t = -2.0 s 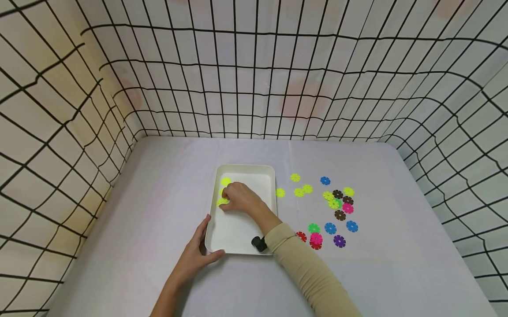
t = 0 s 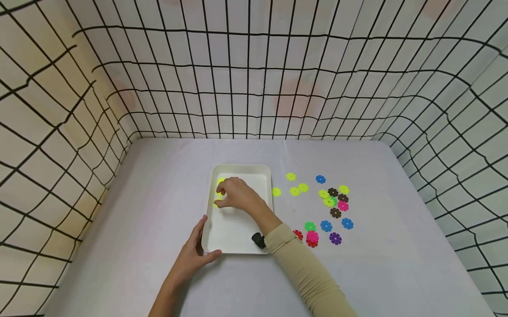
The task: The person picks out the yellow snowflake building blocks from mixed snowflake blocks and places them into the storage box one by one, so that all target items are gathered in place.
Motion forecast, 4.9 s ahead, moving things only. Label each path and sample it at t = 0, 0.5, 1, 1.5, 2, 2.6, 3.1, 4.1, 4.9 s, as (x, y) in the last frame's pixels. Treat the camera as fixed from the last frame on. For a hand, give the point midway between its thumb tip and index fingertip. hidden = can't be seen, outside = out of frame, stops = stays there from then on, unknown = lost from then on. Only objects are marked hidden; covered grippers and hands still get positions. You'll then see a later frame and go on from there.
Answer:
right hand: (221, 198) (233, 189) (259, 182) (288, 180) (311, 183) (320, 189) (325, 192) stops

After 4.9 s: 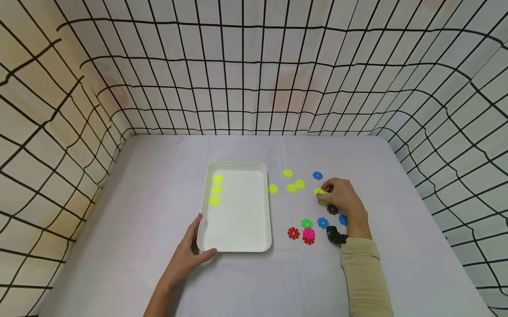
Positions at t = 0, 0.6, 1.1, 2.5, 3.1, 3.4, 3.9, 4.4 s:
yellow snowflake block: (319, 191) (317, 190) (310, 188) (274, 185) (253, 178) (236, 177) (219, 183) (209, 191)
right hand: (322, 193) (321, 192) (314, 190) (278, 186) (257, 180) (241, 179) (224, 185) (216, 192)

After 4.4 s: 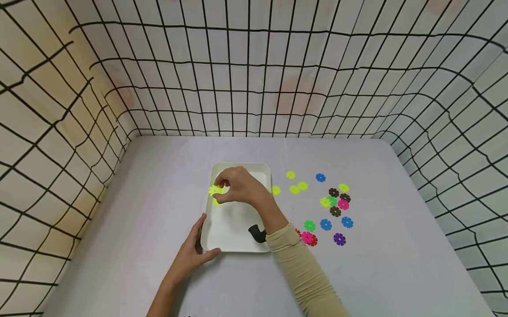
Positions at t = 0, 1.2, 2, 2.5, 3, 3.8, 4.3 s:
yellow snowflake block: (214, 190) (217, 206) (217, 212) stops
right hand: (220, 192) (222, 207) (222, 213) (222, 213) (222, 212) (221, 211) (219, 209)

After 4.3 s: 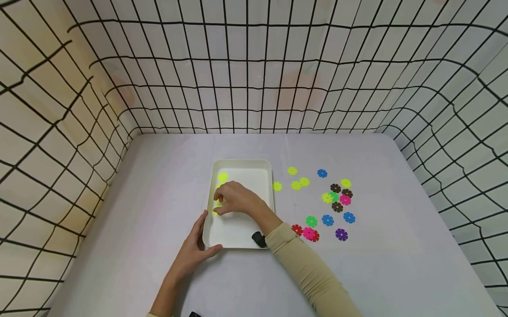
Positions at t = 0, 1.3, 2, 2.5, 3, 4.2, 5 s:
right hand: (220, 206) (237, 191) (272, 185) (301, 190) (315, 193) (332, 199) (331, 199)

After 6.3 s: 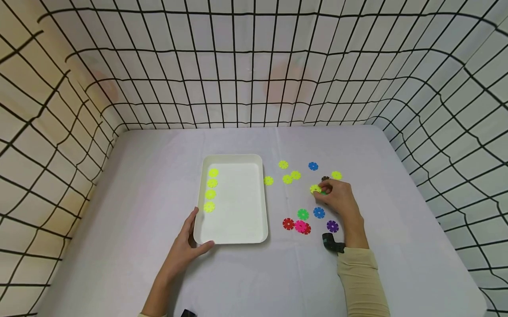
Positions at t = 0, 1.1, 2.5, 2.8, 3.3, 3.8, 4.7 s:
yellow snowflake block: (315, 188) (282, 182) (221, 178) (210, 186) (205, 205) (205, 216) (205, 221)
right hand: (320, 191) (287, 185) (227, 180) (216, 188) (212, 204) (212, 215) (212, 219)

